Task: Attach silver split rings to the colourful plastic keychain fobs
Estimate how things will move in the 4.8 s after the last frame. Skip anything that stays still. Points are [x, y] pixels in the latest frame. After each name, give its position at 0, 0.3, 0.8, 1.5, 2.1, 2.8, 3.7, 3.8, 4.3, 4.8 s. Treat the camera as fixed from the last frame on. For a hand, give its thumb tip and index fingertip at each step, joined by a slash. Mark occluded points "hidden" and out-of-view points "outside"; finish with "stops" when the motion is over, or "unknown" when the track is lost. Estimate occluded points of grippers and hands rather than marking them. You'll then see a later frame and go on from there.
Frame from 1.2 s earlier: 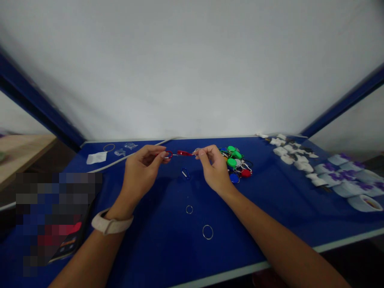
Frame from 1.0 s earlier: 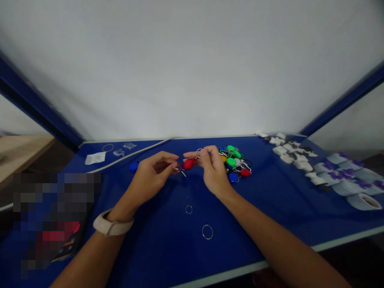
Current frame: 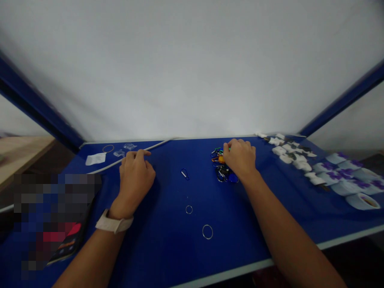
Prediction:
red key fob with ring and clip: [227, 158] [236, 156] stops
blue key fob: [152, 168] [162, 169] [178, 169] [168, 161] [169, 162] [171, 164] [170, 168] [170, 168] [175, 174] [176, 174]
small silver split ring: [189, 210] [189, 210] [189, 210] [189, 210] [187, 207] [186, 201] [181, 181] [181, 179] [182, 174] [182, 170]
left hand: [147, 162]/[150, 154] [150, 160]/[157, 153] [174, 172]/[178, 161] [167, 162]/[170, 155] [172, 164]/[172, 156] [173, 160]/[171, 159] [175, 168]/[175, 166] [175, 169]/[175, 167] [180, 172]/[180, 172] [183, 174]/[185, 171]
right hand: [227, 144]/[227, 147] [200, 157]/[201, 158] [187, 175]/[188, 174] [186, 195]/[187, 193] [186, 205]/[187, 205] [189, 196]/[187, 201] [182, 177]/[179, 181] [183, 175]/[181, 180] [184, 170]/[184, 170] [184, 170]/[183, 170]

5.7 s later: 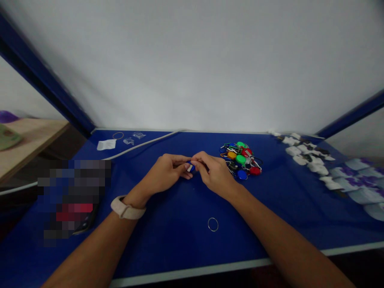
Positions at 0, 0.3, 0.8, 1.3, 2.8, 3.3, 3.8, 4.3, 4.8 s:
blue key fob: [191, 167] [189, 168] [188, 167] [191, 157] hidden hidden hidden hidden hidden
left hand: [193, 165]/[198, 164] [193, 167]/[199, 166] [191, 163]/[196, 163] [189, 158]/[193, 155] [145, 144]/[143, 144] [134, 144]/[131, 145] [128, 144]/[125, 145] [126, 144]/[124, 146] [132, 144]/[130, 146]
right hand: [194, 162]/[192, 164] [193, 164]/[190, 167] [194, 165]/[190, 168] [192, 168]/[185, 165] [194, 167]/[197, 168] stops

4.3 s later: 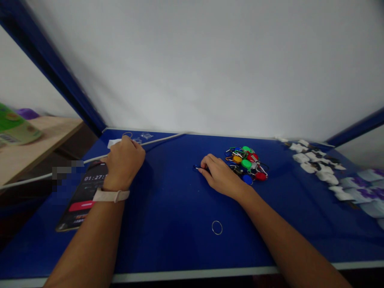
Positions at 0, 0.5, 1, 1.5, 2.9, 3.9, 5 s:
left hand: [135, 144]/[133, 145] [140, 144]/[138, 146] [143, 145]/[141, 148] [142, 147]/[140, 150] stops

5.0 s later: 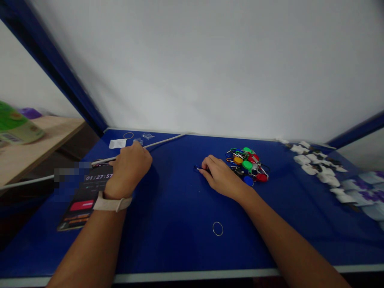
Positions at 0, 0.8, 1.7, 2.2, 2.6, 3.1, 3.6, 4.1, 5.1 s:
blue carabiner clip: [197, 168] [197, 168] [197, 168] [198, 164] [200, 161] [197, 164] [198, 166] [201, 163] [196, 163]
left hand: [144, 149]/[142, 152] [144, 149]/[143, 153] [146, 148]/[144, 150] [180, 152]/[181, 152] [191, 158]/[191, 158] [198, 162]/[192, 172] [199, 164]/[193, 175] [196, 168]/[198, 167] [199, 161]/[196, 157]
right hand: [200, 170]/[203, 172] [201, 169]/[203, 172] [200, 169]/[203, 172] [201, 167]/[203, 168] [203, 159]/[200, 160] [199, 164]/[196, 166] [197, 170]/[201, 168] [202, 165]/[203, 167] [201, 164]/[201, 171]

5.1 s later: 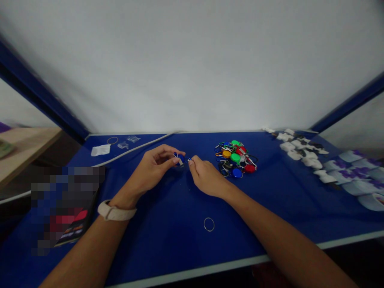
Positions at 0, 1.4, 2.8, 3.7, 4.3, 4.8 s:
blue key fob: [178, 158] [164, 155] hidden [166, 162] [164, 161] [161, 163]
blue carabiner clip: [181, 162] hidden [169, 186] [168, 178] [166, 176] hidden
large silver split ring: [209, 224] [209, 224] [184, 170] [182, 163] [185, 158] [182, 166]
left hand: [183, 160]/[181, 156] [168, 143]/[169, 145] [185, 167]/[183, 177] [183, 162]/[179, 169] [183, 163]/[183, 162] [182, 163]/[181, 165]
right hand: [189, 162]/[190, 169] [211, 226]/[204, 213] [188, 166]/[188, 168] [187, 165]/[183, 168] [188, 159]/[189, 163] [184, 169]/[182, 172]

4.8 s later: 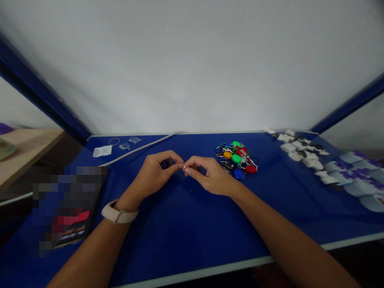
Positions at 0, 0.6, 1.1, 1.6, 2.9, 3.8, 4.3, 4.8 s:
blue key fob: [164, 164] [163, 164] [163, 163] [174, 167] hidden hidden hidden hidden
large silver split ring: [184, 167] [183, 164] [186, 161] [191, 158] [186, 171] stops
left hand: [184, 164]/[184, 166] [183, 161]/[183, 162] [183, 159]/[183, 161] [175, 171]/[182, 158] [180, 170]/[185, 169] [181, 171]/[187, 171] stops
right hand: [186, 170]/[184, 172] [187, 169]/[182, 170] [191, 165]/[186, 166] [195, 160]/[192, 163] [191, 172]/[188, 174] stops

